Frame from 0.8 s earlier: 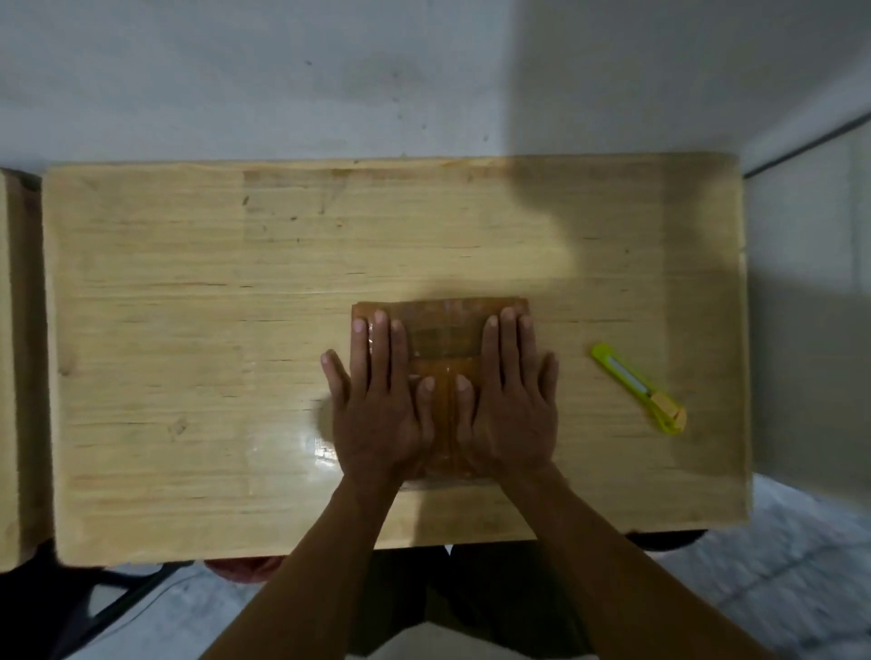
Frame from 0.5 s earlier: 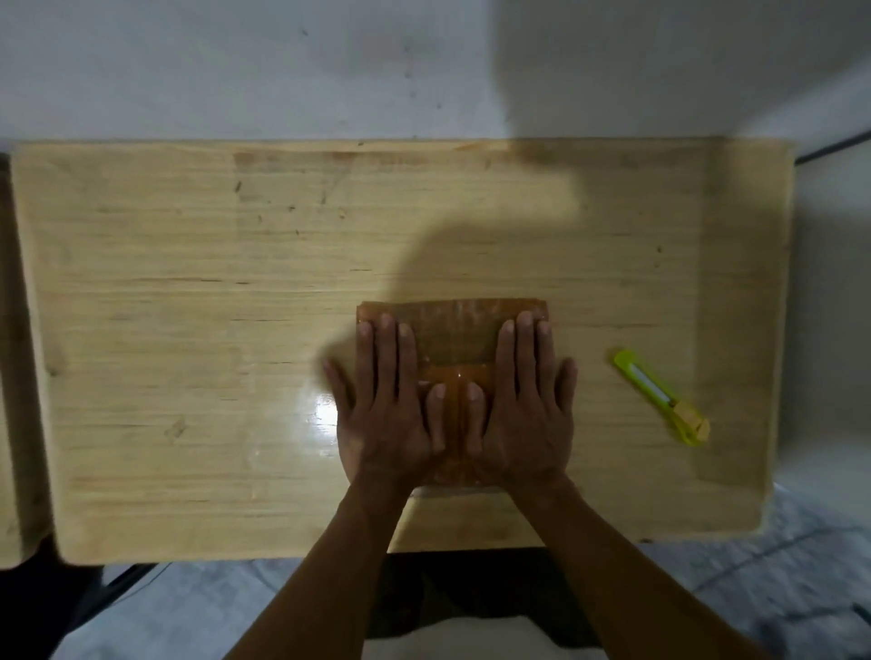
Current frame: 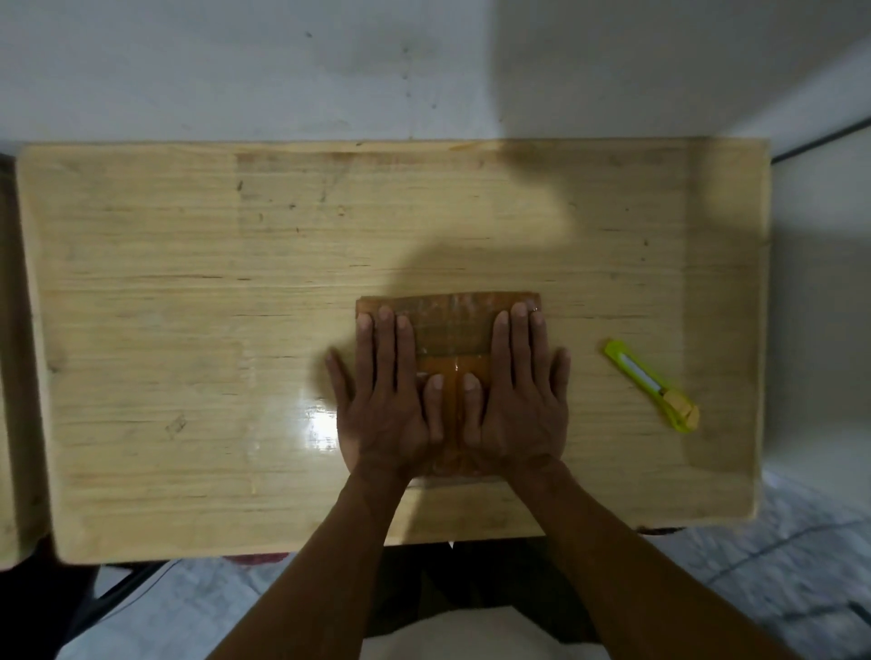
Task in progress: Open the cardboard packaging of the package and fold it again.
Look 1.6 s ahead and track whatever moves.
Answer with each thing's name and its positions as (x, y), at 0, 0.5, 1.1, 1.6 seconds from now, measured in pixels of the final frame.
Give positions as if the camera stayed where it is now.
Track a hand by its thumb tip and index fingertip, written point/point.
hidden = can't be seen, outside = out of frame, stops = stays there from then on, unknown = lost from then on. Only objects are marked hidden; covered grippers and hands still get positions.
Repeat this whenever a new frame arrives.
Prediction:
flattened brown taped cardboard package: (452, 385) (448, 390) (484, 517) outside
left hand: (433, 374)/(393, 320) (423, 378)/(387, 333) (474, 493)/(437, 443) outside/(742, 658)
right hand: (470, 374)/(510, 316) (479, 379)/(524, 337) (536, 511)/(614, 453) outside

